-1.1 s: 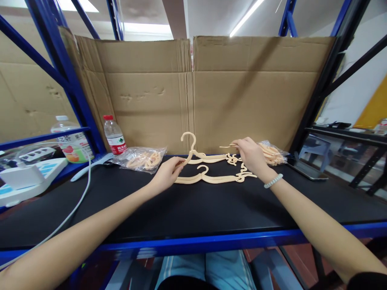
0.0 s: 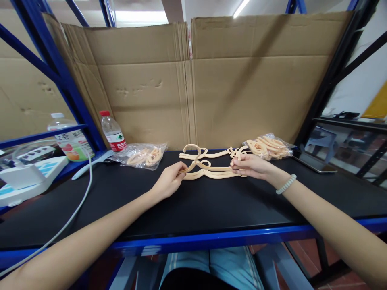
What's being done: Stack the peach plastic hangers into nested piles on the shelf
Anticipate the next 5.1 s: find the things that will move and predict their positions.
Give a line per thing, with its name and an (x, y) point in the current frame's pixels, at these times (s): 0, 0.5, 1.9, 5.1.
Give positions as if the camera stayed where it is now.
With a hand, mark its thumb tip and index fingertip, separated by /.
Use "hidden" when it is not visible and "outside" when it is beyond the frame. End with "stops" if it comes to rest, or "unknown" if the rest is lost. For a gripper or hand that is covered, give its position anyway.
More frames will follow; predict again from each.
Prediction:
peach plastic hanger: (196, 163) (199, 164) (198, 157) (203, 172)
small peach plastic hook: (239, 153) (237, 157) (239, 152) (251, 172)
left hand: (185, 173)/(187, 174) (185, 173)/(189, 174) (185, 172)/(190, 171) (189, 181)/(193, 179)

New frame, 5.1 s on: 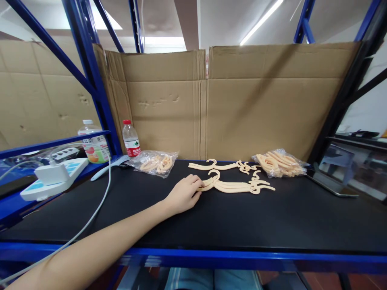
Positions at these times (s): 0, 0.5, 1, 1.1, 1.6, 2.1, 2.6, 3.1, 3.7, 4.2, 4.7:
peach plastic hanger: (213, 166) (213, 166) (213, 166) (213, 166) (214, 167) (214, 166) (213, 151) (212, 166) (212, 171) (213, 173) (211, 167)
small peach plastic hook: hidden hidden (251, 162) (252, 159) (244, 154) (246, 152) (260, 152) (256, 167) (251, 170) (251, 169) (255, 168)
left hand: (200, 191)/(204, 190) (197, 188)/(202, 187) (194, 181)/(198, 178) (193, 178)/(196, 176) (197, 168)/(198, 167) (200, 167)/(201, 168) (197, 160)/(199, 159) (194, 179)/(197, 177) stops

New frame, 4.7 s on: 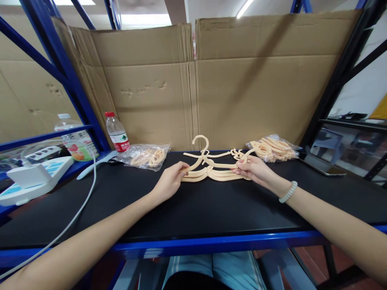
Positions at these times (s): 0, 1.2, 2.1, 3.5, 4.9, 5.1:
peach plastic hanger: (203, 158) (208, 180) (209, 172) stops
small peach plastic hook: (247, 155) (253, 176) (251, 168) (255, 170) stops
left hand: (186, 172)/(189, 171) (189, 185)/(186, 187) (188, 175)/(189, 177) (176, 166)/(179, 166) (179, 169)/(183, 169) (179, 170)/(183, 169)
right hand: (234, 166)/(241, 164) (256, 184)/(255, 180) (253, 173)/(255, 171) (253, 157)/(252, 159) unknown

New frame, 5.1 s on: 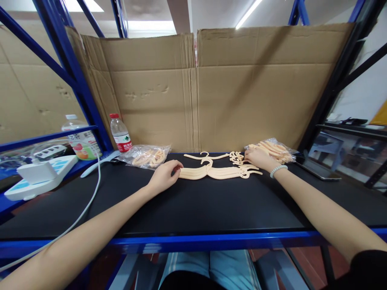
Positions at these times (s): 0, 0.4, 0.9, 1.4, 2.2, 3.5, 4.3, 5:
peach plastic hanger: (206, 157) (206, 157) (206, 157) (206, 157) (204, 136) (204, 163) stops
small peach plastic hook: hidden (246, 156) (246, 140) (233, 146) (249, 143) (246, 148) (243, 154) (241, 156)
left hand: (179, 170)/(182, 170) (179, 170)/(182, 170) (181, 167)/(184, 165) (193, 158)/(196, 157) (193, 145)/(193, 146) (189, 174)/(192, 172) stops

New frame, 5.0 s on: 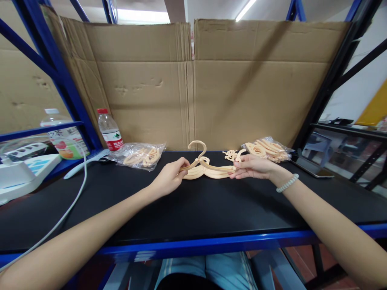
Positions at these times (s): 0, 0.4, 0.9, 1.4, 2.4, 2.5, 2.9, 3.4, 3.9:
peach plastic hanger: (204, 172) (204, 172) (204, 172) (204, 172) (202, 166) (202, 165) stops
peach plastic hanger: (204, 174) (204, 174) (204, 174) (204, 174) (202, 167) stops
peach plastic hanger: (198, 161) (198, 158) (190, 150) (202, 174) (202, 169) (202, 168) (202, 169) (205, 166) (204, 167)
peach plastic hanger: (204, 169) (204, 169) (204, 169) (204, 169) (202, 162) (202, 162) stops
small peach plastic hook: (239, 155) (241, 150) (244, 148) (245, 173) (242, 167) (242, 166) (245, 168) stops
left hand: (186, 172)/(188, 170) (186, 171)/(189, 170) (183, 167)/(186, 167) (181, 181)/(187, 179) (185, 173)/(187, 173) (183, 171)/(186, 173) (184, 173)/(187, 165) (191, 171)/(191, 162) (184, 165)/(183, 154)
right hand: (233, 166)/(236, 167) (228, 165)/(235, 163) (236, 151)/(235, 149) (247, 177)/(248, 174) (245, 169)/(247, 171) (245, 169)/(247, 171) (240, 163)/(238, 161) (226, 170)/(229, 160) (228, 166)/(230, 156)

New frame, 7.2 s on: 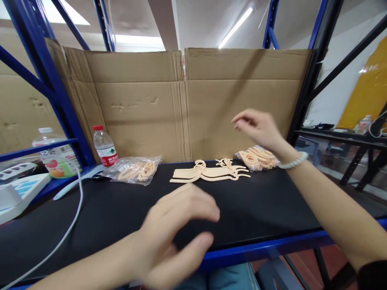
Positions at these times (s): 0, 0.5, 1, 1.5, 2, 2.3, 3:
small peach plastic hook: (227, 162) (227, 161) (227, 162) (210, 158) (188, 180) (175, 173) (171, 179)
left hand: (197, 242)/(206, 226) (204, 203)/(208, 201) (206, 205)/(209, 204) (207, 198)/(207, 195) (197, 183)/(190, 188) (191, 178)/(187, 181) (194, 180)/(189, 180)
right hand: (236, 126)/(232, 121) (233, 164)/(224, 164) (232, 161)/(229, 164) (221, 154)/(221, 154) (201, 182)/(202, 185) (210, 180)/(211, 182) (206, 183)/(208, 185)

